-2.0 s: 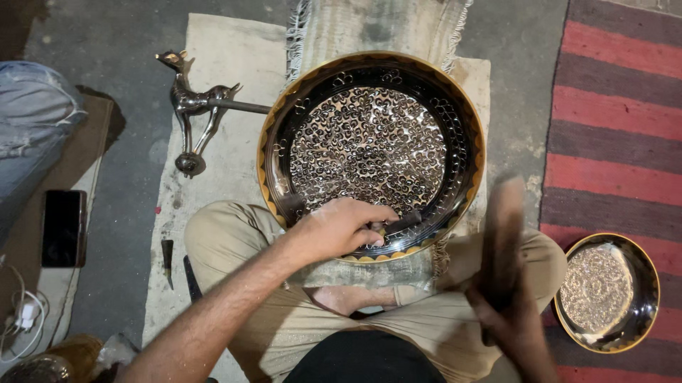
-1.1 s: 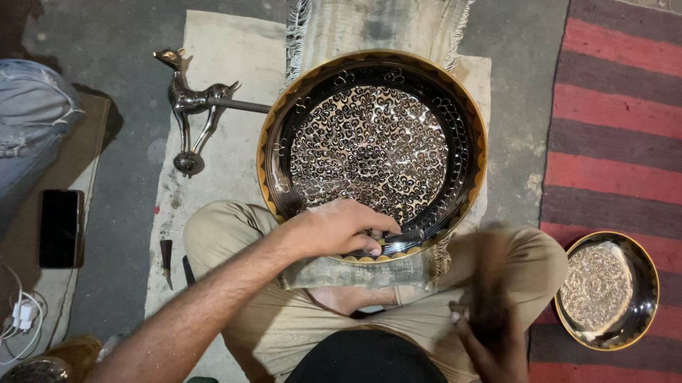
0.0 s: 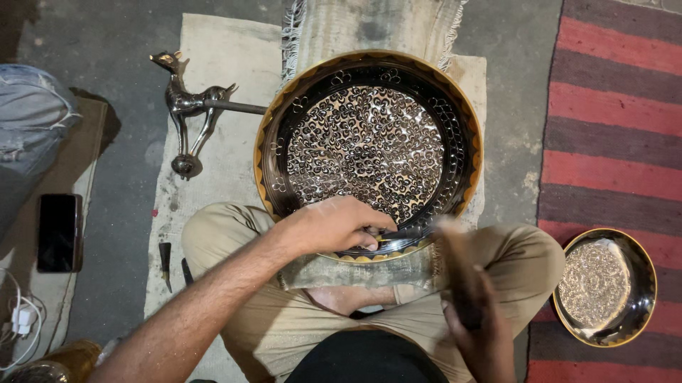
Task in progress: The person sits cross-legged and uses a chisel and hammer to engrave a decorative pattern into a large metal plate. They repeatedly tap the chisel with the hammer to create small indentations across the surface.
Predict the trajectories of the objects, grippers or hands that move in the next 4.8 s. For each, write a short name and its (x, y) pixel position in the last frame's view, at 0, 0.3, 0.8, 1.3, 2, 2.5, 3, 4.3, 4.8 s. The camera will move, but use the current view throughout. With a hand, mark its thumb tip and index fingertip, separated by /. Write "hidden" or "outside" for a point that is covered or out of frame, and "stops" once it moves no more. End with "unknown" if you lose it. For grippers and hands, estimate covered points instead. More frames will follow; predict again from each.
wooden mallet stick: (460, 277) (472, 240) (488, 237) (465, 303) (451, 279) (489, 237) (437, 201) (485, 195) (467, 221)
dark metal engraving chisel: (401, 233) (383, 212) (386, 219) (395, 252) (397, 236) (383, 218) (357, 201) (379, 206) (383, 207)
left hand: (376, 248)/(396, 231) (372, 235)/(378, 210) (374, 238)/(385, 216) (367, 258)/(392, 247) (374, 249)/(394, 234) (367, 237)/(380, 214) (355, 225)/(352, 202) (378, 231)/(377, 200) (381, 233)/(385, 203)
right hand: (446, 313)/(477, 276) (470, 287)/(490, 238) (475, 286)/(496, 233) (442, 320)/(480, 288) (435, 314)/(457, 281) (466, 288)/(485, 249) (480, 236)/(469, 189) (480, 249)/(504, 207) (485, 258)/(489, 226)

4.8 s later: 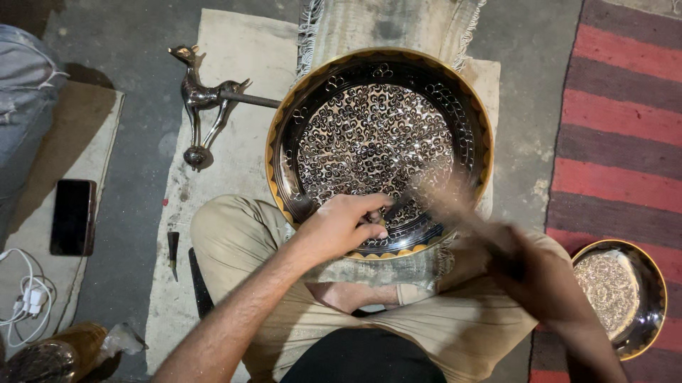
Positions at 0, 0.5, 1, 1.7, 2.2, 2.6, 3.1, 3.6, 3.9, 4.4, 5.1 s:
wooden mallet stick: (474, 226) (519, 277) (491, 300) (461, 251) (496, 205) (478, 283) (481, 291) (503, 272) (457, 241) (474, 209) (526, 208)
dark metal engraving chisel: (390, 207) (407, 236) (409, 232) (400, 223) (382, 208) (402, 236) (400, 229) (400, 227) (388, 213) (342, 190) (393, 209)
left hand: (387, 233)/(392, 203) (386, 250)/(412, 233) (388, 251)/(413, 230) (384, 240)/(399, 216) (377, 231)/(380, 200) (379, 252)/(402, 235) (380, 248)/(402, 226) (379, 242)/(398, 224) (376, 234)/(385, 208) (348, 212)/(340, 184) (398, 235)/(400, 198)
right hand: (491, 264)/(497, 231) (478, 308)/(498, 288) (460, 328)/(488, 313) (474, 298)/(490, 255) (490, 265)/(501, 232) (465, 322)/(475, 286) (461, 324)/(491, 300) (459, 299)/(476, 282) (482, 286)/(492, 251) (476, 258)/(496, 219) (479, 257)/(499, 239)

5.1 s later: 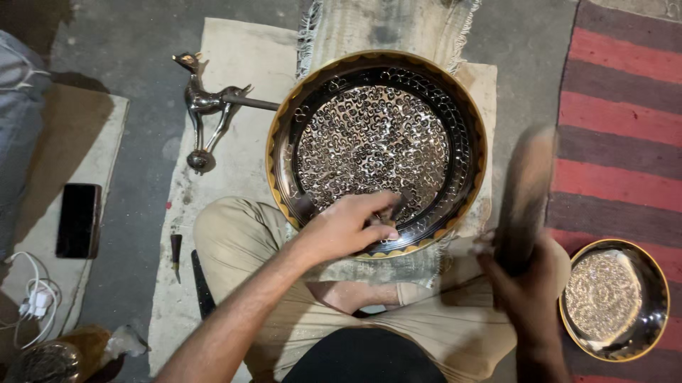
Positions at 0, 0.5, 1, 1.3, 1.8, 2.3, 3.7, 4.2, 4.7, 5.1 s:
wooden mallet stick: (524, 207) (536, 261) (499, 279) (473, 278) (511, 292) (466, 289) (479, 301) (447, 287) (479, 264) (449, 206)
dark metal engraving chisel: (392, 210) (418, 222) (419, 233) (421, 235) (422, 237) (416, 242) (402, 246) (397, 243) (347, 194) (346, 210)
left hand: (397, 235)/(399, 199) (401, 244)/(419, 219) (401, 247)/(424, 227) (400, 250)/(423, 230) (398, 254)/(422, 234) (391, 253)/(418, 239) (376, 252)/(400, 241) (375, 252)/(397, 240) (367, 217)/(353, 197) (369, 221)/(348, 214)
right hand: (479, 257)/(498, 238) (488, 297)/(526, 262) (483, 320)/(515, 284) (474, 324)/(502, 290) (468, 314)/(495, 307) (455, 324)/(485, 293) (447, 319)/(477, 295) (439, 320)/(463, 289) (457, 310)/(480, 273) (485, 229)/(481, 191)

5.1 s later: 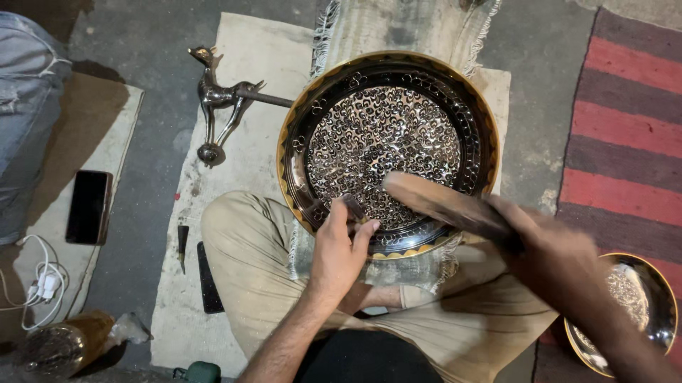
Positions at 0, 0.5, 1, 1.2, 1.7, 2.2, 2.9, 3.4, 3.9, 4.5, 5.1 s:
wooden mallet stick: (456, 211) (399, 152) (462, 196) (489, 231) (510, 261) (483, 209) (424, 163) (390, 154) (449, 196) (480, 258) (495, 226)
dark metal engraving chisel: (353, 210) (350, 210) (343, 191) (386, 207) (413, 221) (393, 205) (342, 214) (342, 212) (348, 197) (409, 228) (389, 207)
left hand: (375, 222)/(354, 214) (375, 223)/(353, 216) (366, 212)/(350, 191) (391, 231)/(391, 197) (398, 237)/(415, 213) (390, 224)/(393, 193) (366, 221)/(344, 217) (368, 221)/(347, 217) (366, 213)/(352, 184) (389, 241)/(410, 220) (382, 228)/(389, 201)
right hand: (492, 236)/(489, 197) (470, 192)/(434, 120) (512, 233)/(510, 192) (487, 288)/(502, 252) (476, 295)/(500, 264) (502, 250)/(511, 197) (470, 181)/(436, 137) (454, 193)/(419, 128) (491, 235)/(495, 187) (475, 311)/(507, 270) (489, 270)/(512, 225)

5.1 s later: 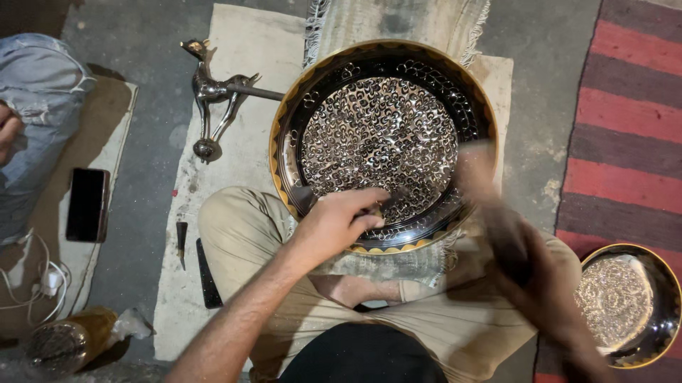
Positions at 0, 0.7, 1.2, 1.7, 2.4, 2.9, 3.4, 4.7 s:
wooden mallet stick: (497, 218) (438, 145) (426, 154) (414, 161) (473, 217) (459, 253) (472, 210) (473, 191)
dark metal engraving chisel: (388, 201) (364, 195) (338, 203) (340, 212) (392, 214) (403, 225) (382, 201) (394, 196)
left hand: (381, 222)/(387, 194) (370, 215)/(362, 188) (360, 215)/(340, 216) (362, 216)/(340, 219) (380, 232)/(392, 204) (385, 236)/(409, 219) (376, 220)/(379, 194) (394, 225)/(392, 195)
right hand: (491, 262)/(514, 217) (466, 199)/(455, 136) (463, 168)/(436, 135) (456, 159)/(421, 136) (481, 259)/(499, 225) (461, 295)/(488, 263) (484, 254)/(500, 214) (515, 237)/(517, 197)

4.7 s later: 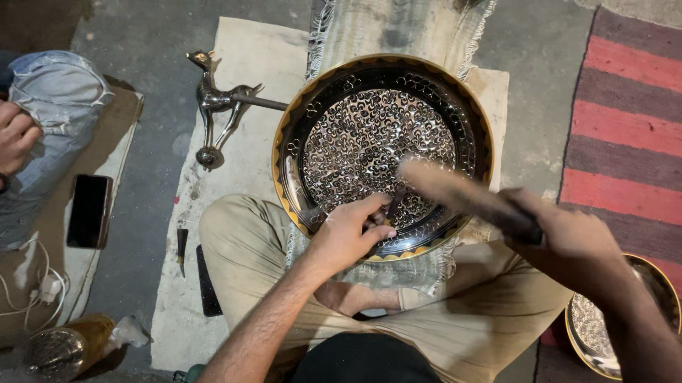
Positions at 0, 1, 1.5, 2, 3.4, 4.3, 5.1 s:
wooden mallet stick: (471, 200) (498, 302) (492, 278) (482, 249) (500, 306) (481, 230) (469, 305)
dark metal engraving chisel: (393, 204) (417, 249) (412, 222) (410, 218) (414, 259) (389, 215) (408, 249)
left hand: (394, 233)/(392, 203) (396, 258)/(421, 245) (393, 242)/(411, 216) (393, 238)/(406, 216) (389, 265)/(414, 254) (385, 235)/(389, 209) (384, 259)/(406, 245)
right hand: (513, 246)/(514, 207) (477, 326)/(500, 300) (468, 322)/(492, 291) (490, 294)/(511, 249) (465, 320)/(498, 307) (486, 273)/(505, 243) (452, 325)/(466, 297)

